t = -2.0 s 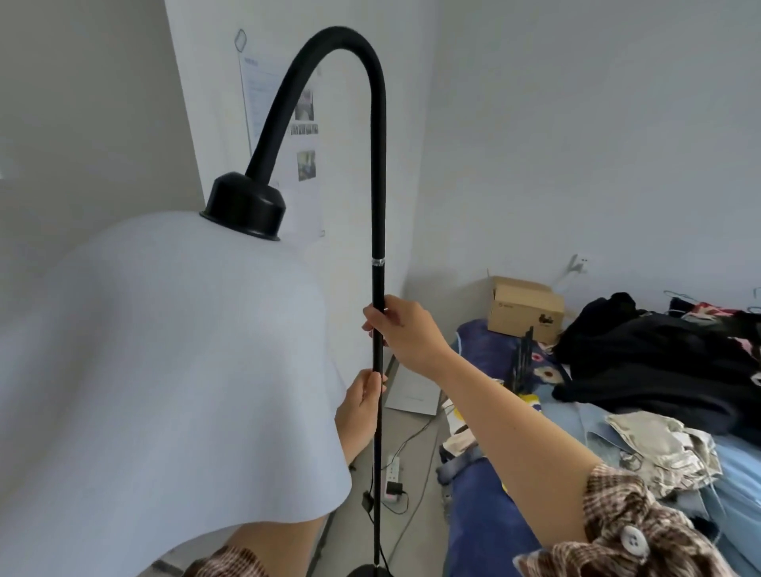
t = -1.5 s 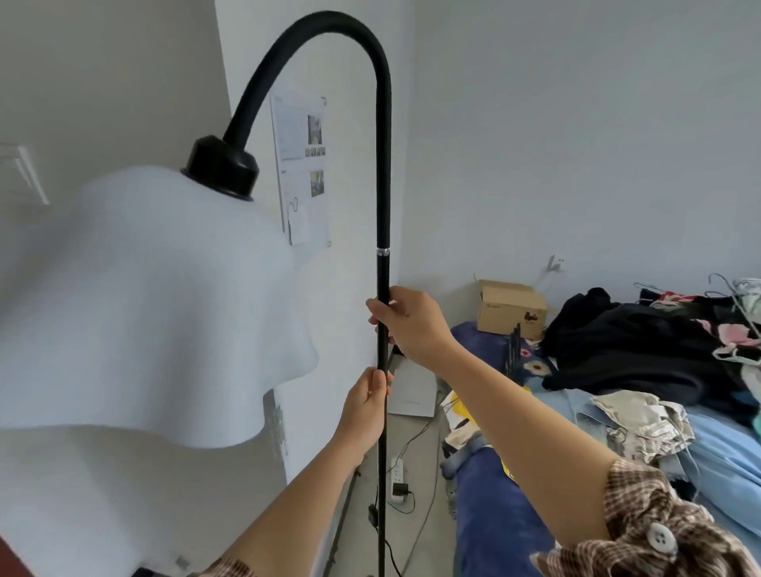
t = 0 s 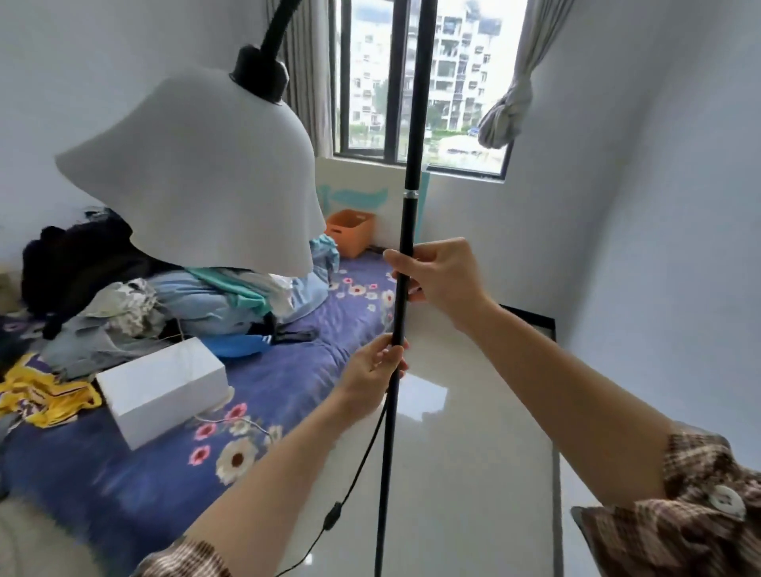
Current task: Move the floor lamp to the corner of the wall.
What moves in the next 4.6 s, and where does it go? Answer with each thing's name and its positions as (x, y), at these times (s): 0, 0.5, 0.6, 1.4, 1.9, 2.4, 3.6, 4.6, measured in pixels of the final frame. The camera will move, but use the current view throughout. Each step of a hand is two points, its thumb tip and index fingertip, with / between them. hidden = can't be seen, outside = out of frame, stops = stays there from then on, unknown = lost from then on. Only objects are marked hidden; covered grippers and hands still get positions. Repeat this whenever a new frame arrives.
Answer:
black floor lamp with white shade: (402, 285) (489, 250) (498, 241) (530, 207) (546, 202) (557, 201) (566, 196) (553, 198)
black power cord with inline switch: (334, 514) (474, 377) (482, 348) (520, 246) (530, 221) (555, 218) (561, 201) (556, 201)
left hand: (399, 350)/(407, 353) (499, 267)/(504, 267) (504, 253)/(509, 253) (539, 198)/(542, 200) (551, 190)/(555, 191) (565, 188)/(567, 190) (572, 186)/(572, 186) (563, 189)/(564, 187)
right hand: (386, 252)/(392, 270) (497, 202)/(501, 216) (503, 194)/(504, 205) (544, 162)/(545, 170) (555, 161)/(557, 169) (568, 162)/(572, 170) (574, 160)/(574, 160) (565, 163)/(565, 164)

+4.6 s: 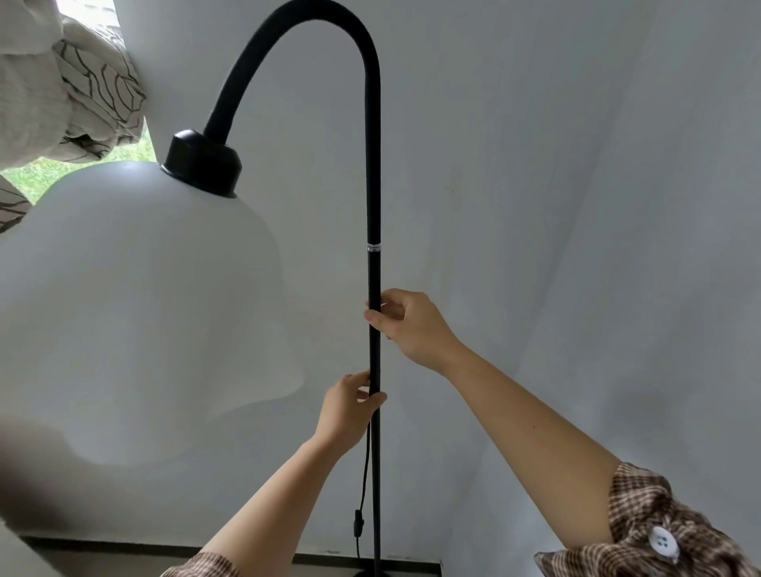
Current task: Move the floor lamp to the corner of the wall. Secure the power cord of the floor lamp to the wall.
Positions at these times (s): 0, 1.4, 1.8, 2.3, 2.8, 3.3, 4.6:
black floor lamp with white shade: (375, 339) (344, 361) stops
black power cord with inline switch: (358, 523) (355, 531) (364, 513) (415, 466) (446, 488) outside outside
left hand: (383, 393)/(386, 376) (350, 472)/(359, 454) (360, 463)/(369, 466) (373, 457)/(376, 458) (354, 539)/(364, 532) outside outside
right hand: (365, 310)/(364, 310) (390, 477)/(384, 465) (377, 491)/(371, 483) (406, 455)/(427, 458) (441, 486)/(442, 505) (472, 568)/(466, 566) outside

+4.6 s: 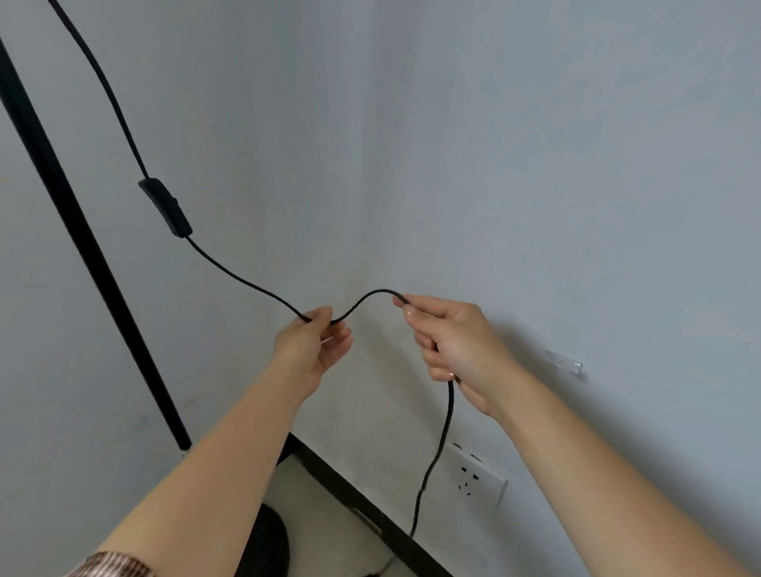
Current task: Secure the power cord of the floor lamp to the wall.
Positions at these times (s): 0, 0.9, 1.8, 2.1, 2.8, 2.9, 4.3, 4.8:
black power cord with inline switch: (351, 309) (404, 321) (431, 316) (439, 318) (459, 324) (460, 325) (456, 323) (453, 324)
left hand: (332, 311)/(336, 313) (407, 322)/(409, 324) (424, 307)/(414, 307) (427, 312)/(419, 316) (436, 311)/(428, 314) (435, 311)/(427, 313) (422, 315)/(423, 315) (419, 314)/(415, 317)
right hand: (406, 306)/(388, 299) (485, 305)/(483, 326) (509, 352)/(487, 345) (549, 362)/(515, 351) (578, 361)/(560, 358) (581, 360)/(564, 356) (591, 350)/(582, 358) (564, 352)/(545, 353)

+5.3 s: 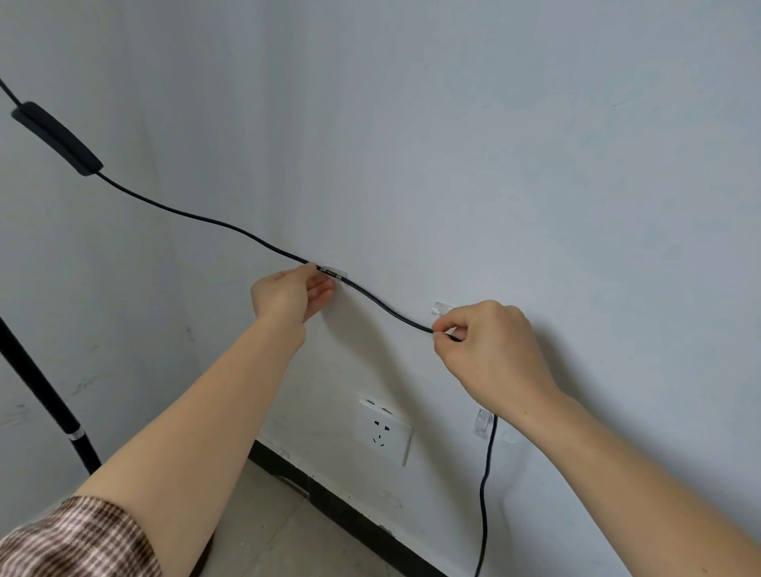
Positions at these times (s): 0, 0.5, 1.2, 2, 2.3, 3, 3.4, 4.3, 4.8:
black power cord with inline switch: (357, 287) (357, 284) (370, 286) (386, 296) (387, 296) (395, 289) (394, 290) (381, 297) (375, 290)
left hand: (315, 269)/(315, 271) (325, 272)/(323, 277) (332, 278)/(336, 287) (429, 313)/(434, 320) (434, 309)/(436, 324) (444, 299)/(438, 313) (435, 295)/(435, 310) (328, 284)/(328, 291) (322, 272)/(324, 275)
right hand: (446, 332)/(430, 337) (459, 326)/(441, 324) (481, 324)/(462, 318) (475, 321)/(460, 317) (475, 317)/(460, 314) (484, 328)/(476, 336) (484, 347)/(480, 339) (476, 336)/(464, 301) (477, 333)/(466, 311)

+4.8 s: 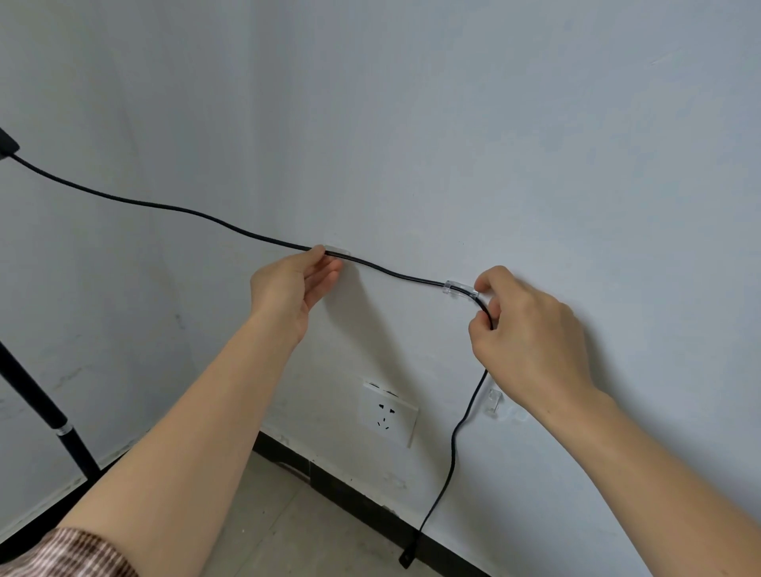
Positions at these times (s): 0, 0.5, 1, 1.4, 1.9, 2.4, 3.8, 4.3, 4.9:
black power cord with inline switch: (380, 269) (386, 271) (388, 272) (389, 272) (394, 274) (401, 272) (459, 280) stops
left hand: (323, 251)/(324, 254) (334, 251)/(320, 254) (335, 258)/(342, 270) (327, 252)/(332, 262) (318, 252)/(328, 260) (463, 427)/(463, 415) (499, 411)/(489, 408) (481, 402)/(489, 405) (489, 403)/(495, 398)
right hand: (490, 312)/(477, 289) (489, 312)/(479, 292) (487, 312)/(480, 301) (489, 317)/(486, 305) (486, 330)/(496, 345) (482, 332)/(494, 348) (509, 482)/(532, 524) (522, 477)/(550, 523) (492, 469)/(517, 511)

